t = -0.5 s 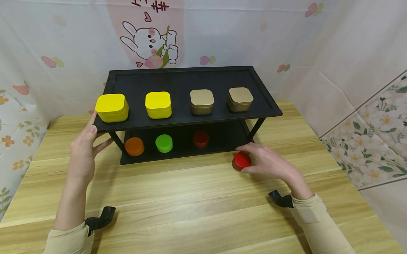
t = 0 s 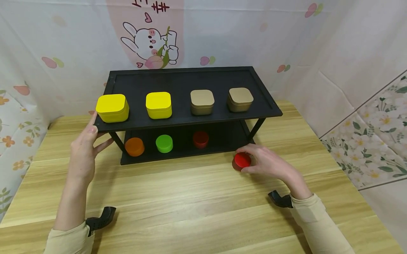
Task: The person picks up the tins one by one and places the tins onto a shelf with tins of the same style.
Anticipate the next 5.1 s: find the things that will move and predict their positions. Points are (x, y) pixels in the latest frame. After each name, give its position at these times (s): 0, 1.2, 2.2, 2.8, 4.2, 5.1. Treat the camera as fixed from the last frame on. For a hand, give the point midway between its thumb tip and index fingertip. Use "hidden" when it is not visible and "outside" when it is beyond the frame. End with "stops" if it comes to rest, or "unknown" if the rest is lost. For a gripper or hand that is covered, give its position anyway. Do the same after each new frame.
round red tin: (242, 161) (240, 153) (235, 140) (234, 137) stops
right hand: (242, 163) (240, 155) (233, 139) (232, 136) stops

